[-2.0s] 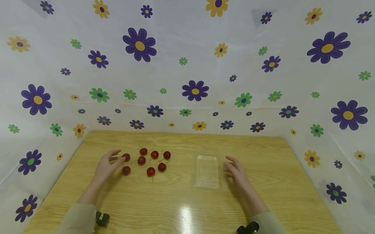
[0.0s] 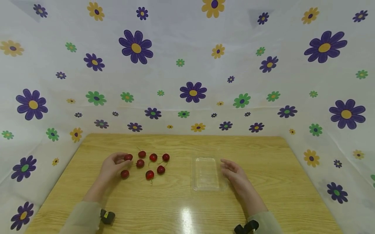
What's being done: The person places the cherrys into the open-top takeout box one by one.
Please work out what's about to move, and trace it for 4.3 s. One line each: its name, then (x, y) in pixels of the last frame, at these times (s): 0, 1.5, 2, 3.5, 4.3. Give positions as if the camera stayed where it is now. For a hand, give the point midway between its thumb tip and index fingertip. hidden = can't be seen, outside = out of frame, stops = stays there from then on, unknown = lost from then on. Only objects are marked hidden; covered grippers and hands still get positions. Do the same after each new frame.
red cherry: (128, 158) (176, 147) (189, 150) (205, 168) (201, 174)
left hand: (132, 156) (177, 146) (190, 150) (206, 167) (207, 169)

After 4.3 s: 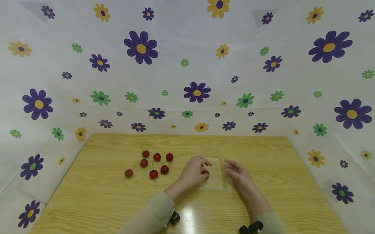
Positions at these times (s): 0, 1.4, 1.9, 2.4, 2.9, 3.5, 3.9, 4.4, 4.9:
left hand: (210, 168) (189, 163) (176, 163) (161, 162) (150, 163) (138, 162) (131, 163) (128, 168) (131, 171)

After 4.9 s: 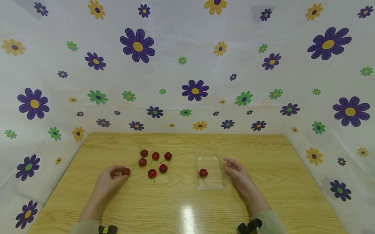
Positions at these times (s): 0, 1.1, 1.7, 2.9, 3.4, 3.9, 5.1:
red cherry: (126, 172) (125, 170) (136, 166) (173, 161) (188, 164) (204, 167) (214, 178)
left hand: (130, 170) (130, 169) (141, 164) (175, 160) (190, 162) (205, 165) (215, 176)

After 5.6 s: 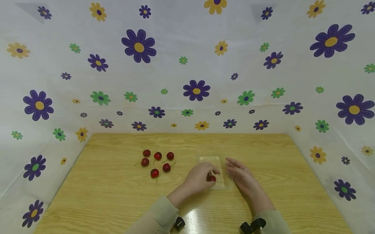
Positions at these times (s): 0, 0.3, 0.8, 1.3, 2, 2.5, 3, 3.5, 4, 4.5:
left hand: (217, 176) (215, 171) (204, 162) (187, 154) (159, 148) (149, 149) (146, 151) (146, 151) stops

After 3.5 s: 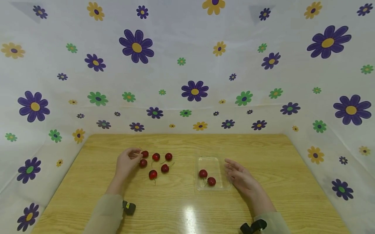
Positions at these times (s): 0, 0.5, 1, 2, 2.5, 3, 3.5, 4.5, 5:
red cherry: (145, 154) (145, 154) (145, 154) (141, 152) (143, 151) (154, 150) (169, 150) (195, 156) (205, 162)
left hand: (144, 152) (146, 151) (147, 152) (144, 151) (146, 150) (156, 148) (171, 148) (197, 154) (207, 159)

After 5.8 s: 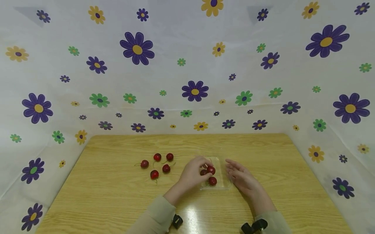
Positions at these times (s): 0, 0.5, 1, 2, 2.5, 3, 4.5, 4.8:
left hand: (213, 169) (213, 172) (213, 170) (205, 166) (193, 163) (182, 161) (151, 156) (148, 155)

